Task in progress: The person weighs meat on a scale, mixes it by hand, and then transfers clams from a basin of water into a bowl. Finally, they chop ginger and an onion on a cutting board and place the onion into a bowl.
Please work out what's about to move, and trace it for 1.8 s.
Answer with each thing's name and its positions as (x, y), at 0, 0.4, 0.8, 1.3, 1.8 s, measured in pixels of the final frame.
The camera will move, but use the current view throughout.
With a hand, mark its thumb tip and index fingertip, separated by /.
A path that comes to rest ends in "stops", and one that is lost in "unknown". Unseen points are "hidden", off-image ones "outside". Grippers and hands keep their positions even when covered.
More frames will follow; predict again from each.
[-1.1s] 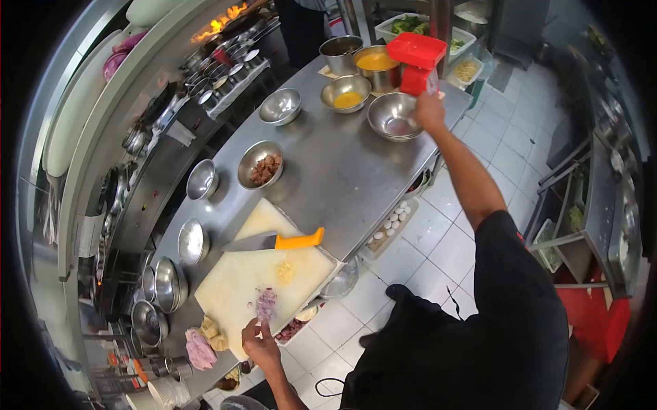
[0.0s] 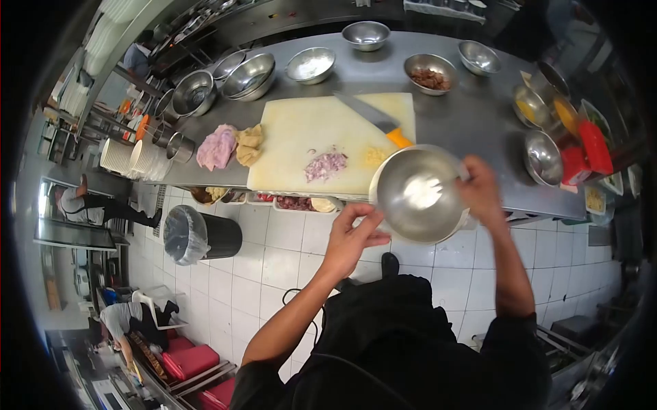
small steel mixing bowl: (421, 194) (314, 241) (341, 228) (325, 219) (331, 216)
pile of minced ginger: (374, 157) (374, 157) (361, 176) (345, 200) (331, 222)
left hand: (378, 215)/(374, 210) (294, 264)/(288, 262) (327, 249)/(324, 245) (331, 236)/(326, 235) (328, 234)/(323, 233)
right hand: (459, 180)/(461, 174) (352, 196)/(361, 184) (355, 153)/(370, 138) (325, 209)/(324, 195) (311, 172)/(315, 163)

